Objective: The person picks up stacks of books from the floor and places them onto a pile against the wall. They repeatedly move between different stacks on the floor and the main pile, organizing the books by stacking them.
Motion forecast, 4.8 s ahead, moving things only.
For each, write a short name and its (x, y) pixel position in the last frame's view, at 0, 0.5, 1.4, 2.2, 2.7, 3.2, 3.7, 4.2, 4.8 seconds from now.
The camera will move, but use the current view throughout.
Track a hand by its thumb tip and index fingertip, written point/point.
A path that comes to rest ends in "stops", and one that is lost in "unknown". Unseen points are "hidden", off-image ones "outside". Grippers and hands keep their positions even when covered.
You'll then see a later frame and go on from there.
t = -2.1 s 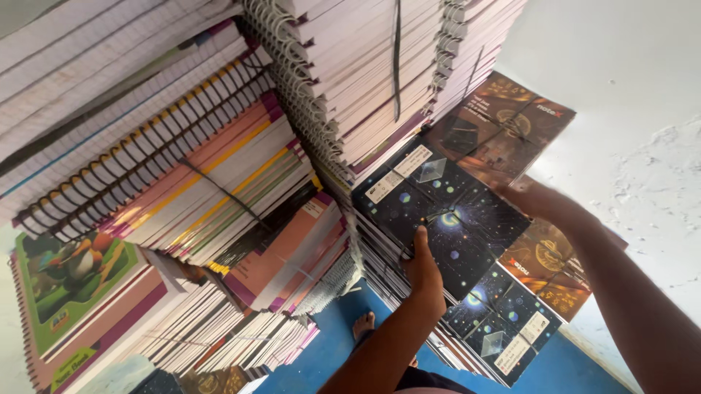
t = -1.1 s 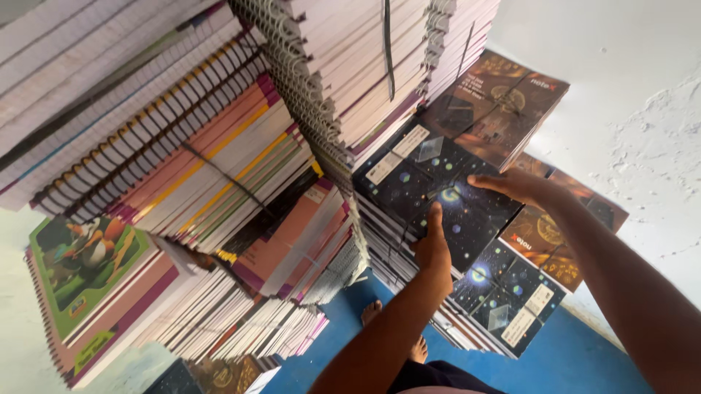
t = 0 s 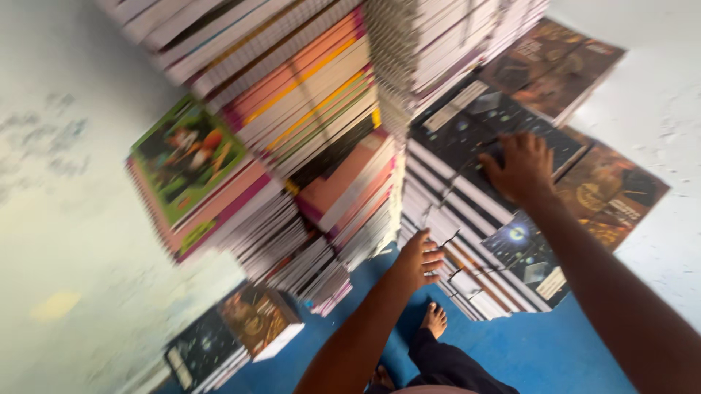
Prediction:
left hand: (427, 228)/(436, 243) (354, 261)/(369, 265) (234, 330)/(243, 327) (100, 370)/(109, 367) (91, 382)/(105, 372) (111, 368)/(124, 365) (144, 354)/(155, 352) (213, 333)/(222, 336) (248, 344)/(255, 352)
right hand: (483, 158)/(502, 134) (369, 232)/(374, 198) (216, 341)/(222, 334) (170, 335)/(197, 322) (147, 349)/(171, 341) (154, 336)/(175, 333) (183, 326)/(193, 321) (233, 313)/(236, 312) (247, 314)/(261, 304)

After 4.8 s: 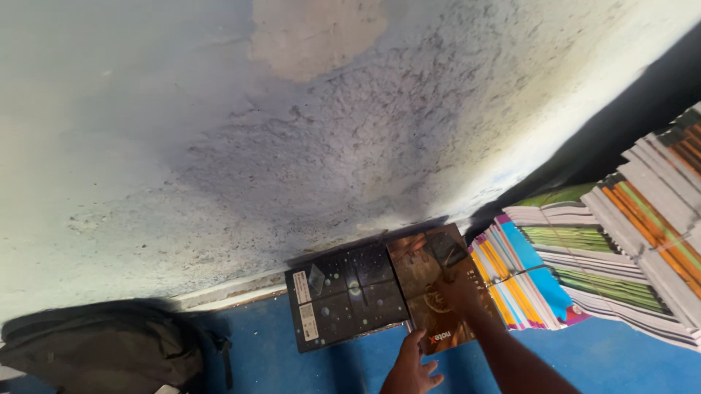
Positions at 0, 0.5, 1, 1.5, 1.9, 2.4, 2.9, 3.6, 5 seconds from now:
brown noteX notebook bundle: (438, 287) (438, 287) (448, 301) (501, 325) outside hidden hidden hidden hidden
left hand: (422, 328)/(415, 342) (410, 330)/(428, 332) (422, 331)/(438, 333) (423, 323)/(451, 326) (468, 319)/(517, 327) outside outside outside outside
right hand: (434, 283)/(451, 275) (440, 285)/(446, 288) (447, 296)/(456, 295) (494, 315)/(502, 319) outside unknown

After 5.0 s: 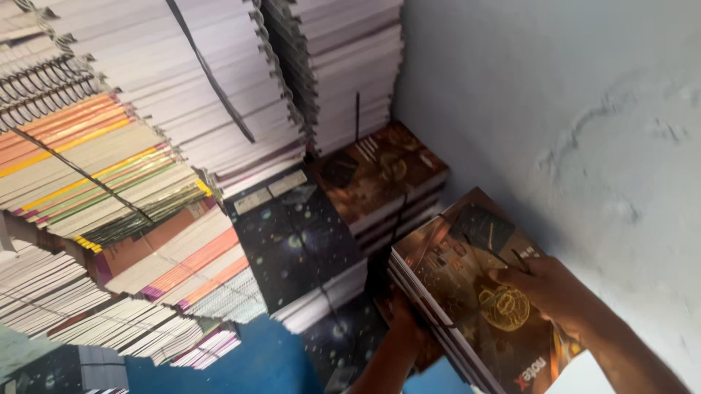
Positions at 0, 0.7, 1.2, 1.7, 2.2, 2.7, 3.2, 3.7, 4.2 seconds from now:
brown noteX notebook bundle: (493, 298) (469, 253) (470, 250) (480, 236) (483, 232) (485, 237) (488, 241) (491, 243) (475, 238)
left hand: (399, 281)/(419, 287) (399, 261)/(430, 280) (398, 255)/(427, 271) (451, 233)/(421, 262) (454, 232)/(431, 254) (458, 233)/(440, 253) (461, 240)/(434, 260) (474, 233)/(421, 243) (459, 242)/(413, 244)
right hand: (494, 273)/(504, 288) (470, 232)/(470, 231) (464, 216)/(483, 232) (477, 205)/(482, 215) (566, 270)/(579, 280) (539, 293)/(495, 311) (543, 284)/(501, 262) (561, 264)/(536, 260) (522, 267)/(567, 264)

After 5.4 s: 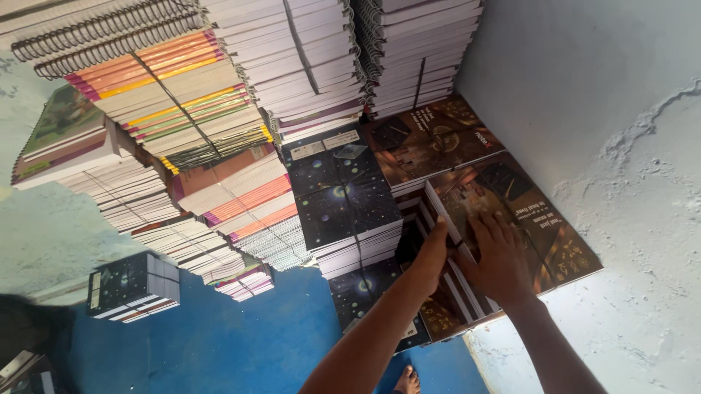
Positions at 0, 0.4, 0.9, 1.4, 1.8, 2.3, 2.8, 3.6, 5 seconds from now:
brown noteX notebook bundle: (509, 232) (529, 230) (456, 240) stops
left hand: (441, 219)/(454, 232) (412, 228)/(404, 217) (349, 237)/(356, 242) (242, 293)/(251, 290) (152, 331)/(165, 325) (20, 348)/(39, 341) outside outside (63, 284)/(71, 286)
right hand: (458, 253)/(475, 214) (477, 254)/(495, 212) (375, 236)/(380, 218) (342, 237)/(364, 214) (245, 294)/(253, 270) (150, 318)/(166, 297) (58, 324)/(82, 304) outside/(9, 304) (100, 270)/(109, 261)

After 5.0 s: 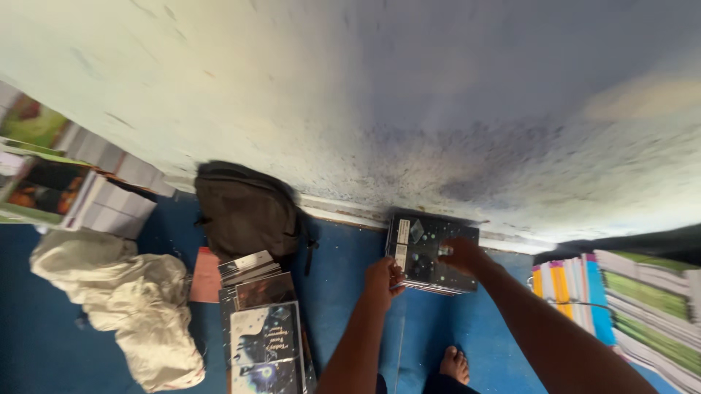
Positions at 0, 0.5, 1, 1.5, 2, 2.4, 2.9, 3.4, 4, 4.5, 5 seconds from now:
black space-cover notebook bundle: (434, 253) (429, 261) (430, 264) (429, 271) (456, 284) (522, 303) (611, 354) outside outside outside outside
left hand: (391, 259)/(397, 264) (387, 283)/(388, 290) (385, 283)/(393, 293) (379, 279)/(401, 283) (361, 296)/(399, 300) (384, 305)/(400, 329) (470, 281)/(495, 306) outside outside outside outside
right hand: (438, 259)/(440, 246) (424, 276)/(430, 257) (427, 265)/(432, 257) (425, 273)/(430, 271) (449, 288)/(455, 289) (520, 299)/(528, 299) outside outside unknown

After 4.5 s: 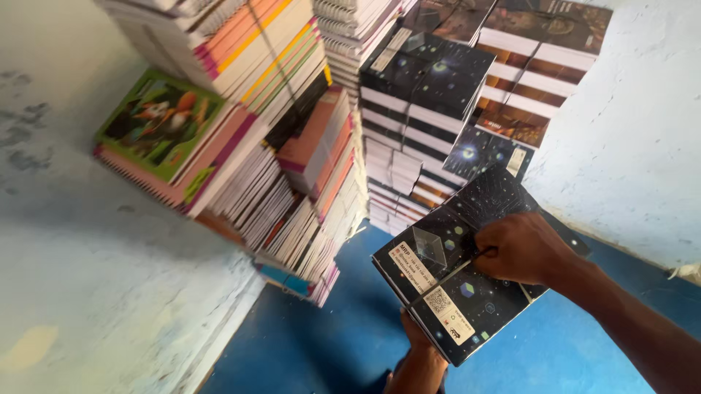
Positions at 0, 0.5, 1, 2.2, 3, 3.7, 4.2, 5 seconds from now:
black space-cover notebook bundle: (473, 264) (519, 201) (526, 157) (523, 117) (552, 89) (551, 92) (545, 98) (540, 91)
left hand: (410, 293)/(428, 279) (457, 244)/(475, 229) (479, 223)/(493, 204) (473, 199)/(492, 199) (523, 97)/(472, 141) (533, 120)/(487, 129) (530, 122)/(485, 131) (456, 194)/(442, 199)
right hand: (482, 259)/(490, 257) (538, 180)/(552, 177) (566, 127)/(569, 121) (561, 80)/(524, 60) (524, 86)/(507, 52) (503, 94)/(490, 60) (490, 106)/(478, 75) (467, 130)/(455, 91)

